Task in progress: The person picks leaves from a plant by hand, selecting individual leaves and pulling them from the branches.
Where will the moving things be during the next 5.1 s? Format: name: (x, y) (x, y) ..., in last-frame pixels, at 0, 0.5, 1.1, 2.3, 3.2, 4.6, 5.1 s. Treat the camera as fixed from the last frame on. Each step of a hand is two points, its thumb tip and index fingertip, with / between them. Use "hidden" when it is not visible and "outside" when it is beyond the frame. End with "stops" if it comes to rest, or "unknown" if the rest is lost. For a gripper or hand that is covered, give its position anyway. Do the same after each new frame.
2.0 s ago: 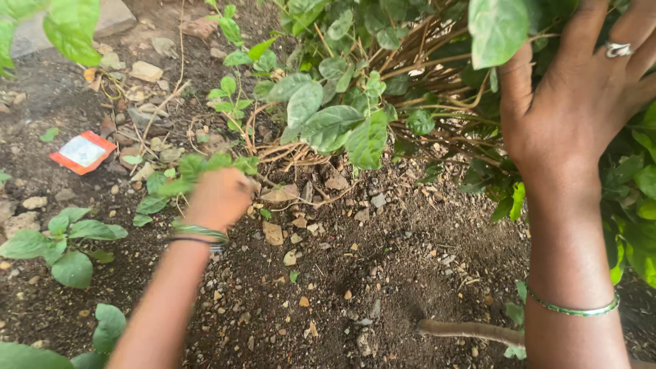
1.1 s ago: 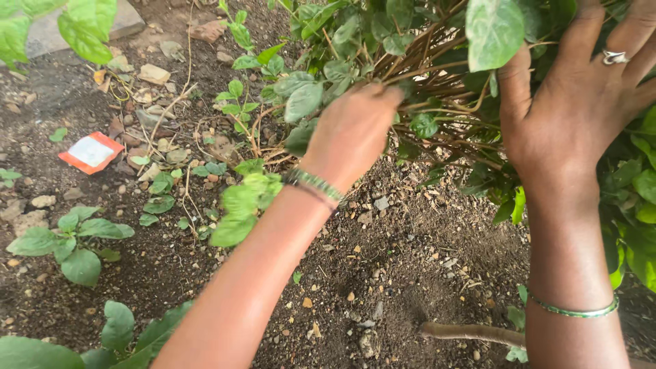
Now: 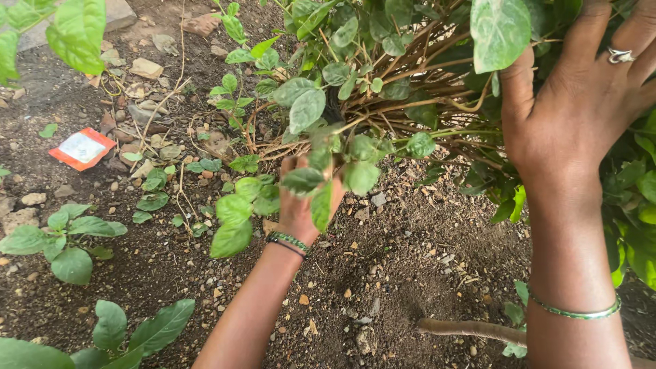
left hand: (344, 175)/(337, 164) (365, 176)/(358, 174) (349, 173)/(345, 164) (350, 156)/(345, 157) (118, 151)/(121, 133) (377, 99)/(386, 70) (407, 89)/(403, 102)
right hand: (522, 80)/(603, 12) (522, 79)/(600, 7) (523, 78)/(606, 11) (527, 82)/(593, 16) (524, 75)/(587, 10) (522, 77)/(582, 19) (523, 67)/(586, 8)

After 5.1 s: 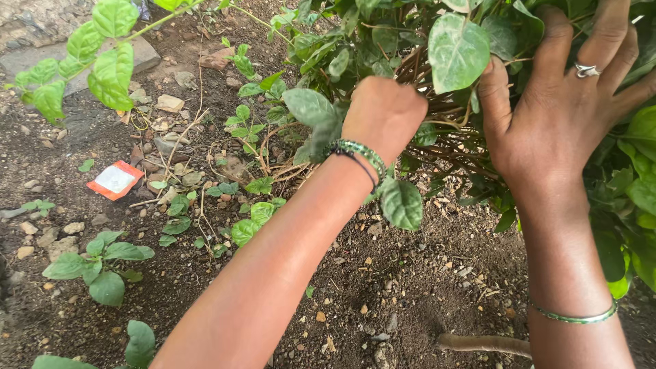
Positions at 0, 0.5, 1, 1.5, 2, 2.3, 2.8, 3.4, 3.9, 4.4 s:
leafy green bush: (451, 92) (454, 96) (452, 93) (447, 85) (439, 81) (441, 80) (440, 83) stops
left hand: (400, 110)/(398, 121) (382, 117)/(384, 114) (392, 112)/(388, 97) (167, 162)/(148, 156) (202, 139)/(206, 148) (266, 95)/(263, 117) (331, 91)/(308, 67) (331, 87)/(306, 40) (337, 91)/(305, 29) (321, 84)/(302, 37)
right hand: (497, 88)/(551, 34) (494, 90)/(553, 37) (495, 91)/(548, 41) (499, 96)/(547, 43) (508, 85)/(540, 42) (512, 83)/(532, 42) (505, 84)/(534, 42) (496, 87)/(539, 27) (492, 86)/(529, 30) (497, 89)/(541, 27)

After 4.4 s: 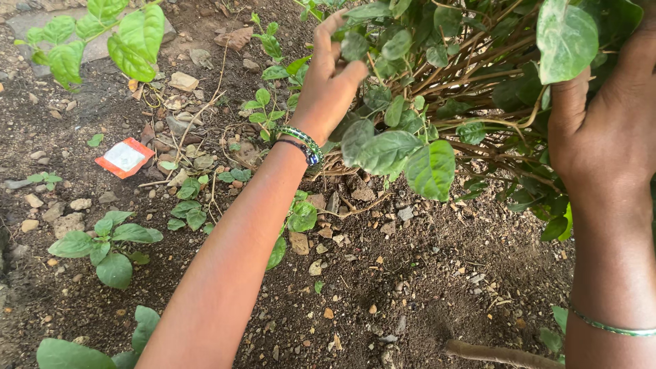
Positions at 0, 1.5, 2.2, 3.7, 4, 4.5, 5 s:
left hand: (360, 69)/(345, 17) (333, 84)/(338, 28) (223, 154)/(227, 127) (349, 159)/(354, 159) (362, 209)/(384, 186) (344, 244)/(370, 215) (367, 247)/(364, 225)
right hand: (571, 87)/(636, 22) (576, 90)/(639, 27) (573, 85)/(642, 23) (572, 88)/(636, 28) (574, 91)/(637, 34) (571, 92)/(630, 36) (570, 91)/(632, 36)

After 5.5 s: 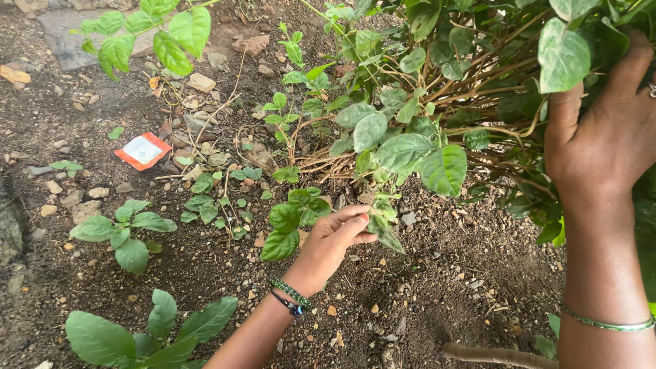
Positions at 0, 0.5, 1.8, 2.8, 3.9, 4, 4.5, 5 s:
leafy green bush: (502, 84) (500, 85) (503, 87) (499, 87) (502, 82) (503, 79) (525, 83) (575, 87)
small dark green leaf: (387, 234) (346, 237) (324, 213) (349, 225) hidden hidden hidden hidden
left hand: (361, 215)/(377, 215) (350, 206)/(354, 198) (325, 188)/(324, 203) (350, 207)/(351, 211) (211, 186)/(195, 170) (214, 187)/(196, 165) (399, 66)/(395, 82) (563, 45)/(555, 31)
right hand: (567, 102)/(623, 56) (567, 102)/(618, 56) (570, 102)/(629, 51) (563, 103)/(625, 51) (567, 100)/(622, 56) (566, 101)/(624, 55) (563, 88)/(626, 57) (571, 81)/(627, 54)

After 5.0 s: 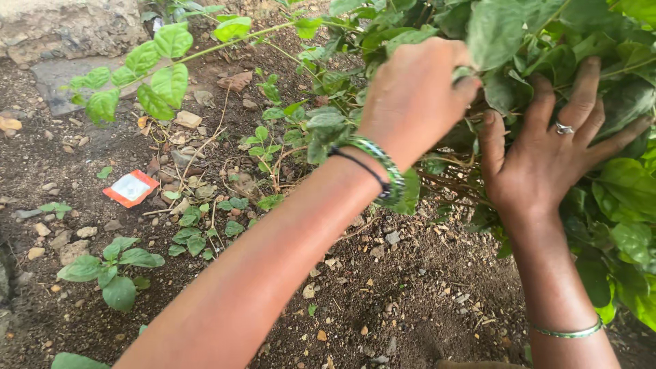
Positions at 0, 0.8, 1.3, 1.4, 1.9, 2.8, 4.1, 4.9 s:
leafy green bush: (497, 113) (503, 124) (506, 117) (508, 120) (511, 122) (515, 118) (527, 119) (525, 121)
small yellow-green leaf: hidden hidden hidden hidden hidden hidden (468, 46) (177, 125)
left hand: (478, 80)/(471, 67) (403, 136)/(383, 130) (454, 113)/(442, 107) (469, 100)/(455, 100) (448, 100)/(434, 107) (303, 139)/(274, 126) (465, 52)/(448, 57) (181, 133)/(178, 148)
right hand: (491, 108)/(541, 82) (492, 116)/(515, 86) (488, 113)/(515, 93) (488, 112)/(517, 93) (478, 115)/(513, 92) (489, 112)/(519, 93) (474, 115)/(509, 94) (479, 116)/(509, 94)

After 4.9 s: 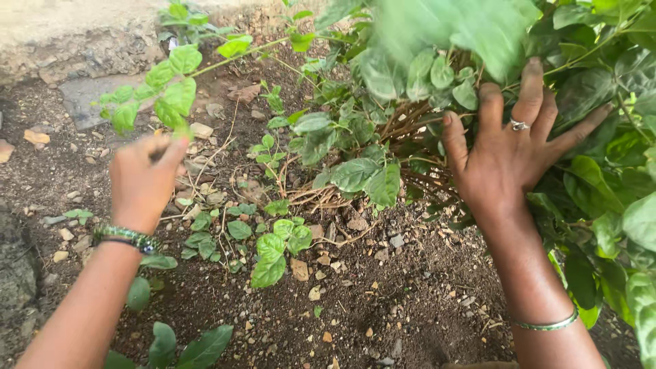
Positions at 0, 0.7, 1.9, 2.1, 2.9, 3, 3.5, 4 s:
leafy green bush: (497, 118) (510, 110) (524, 121) (527, 121) (537, 130) (541, 130) (539, 124) (528, 129)
left hand: (185, 141)/(183, 155) (421, 27)/(426, 19) (433, 78)/(440, 74) (417, 32)/(420, 31) (501, 73)/(475, 71) (502, 75)/(480, 68) (438, 104)/(439, 102) (429, 88)/(422, 83)
right hand: (453, 115)/(484, 94) (492, 147)/(519, 130) (469, 174)/(480, 177) (479, 165)/(522, 147) (481, 178)/(545, 150) (481, 175)/(538, 149) (467, 184)/(480, 185) (466, 191)/(479, 192)

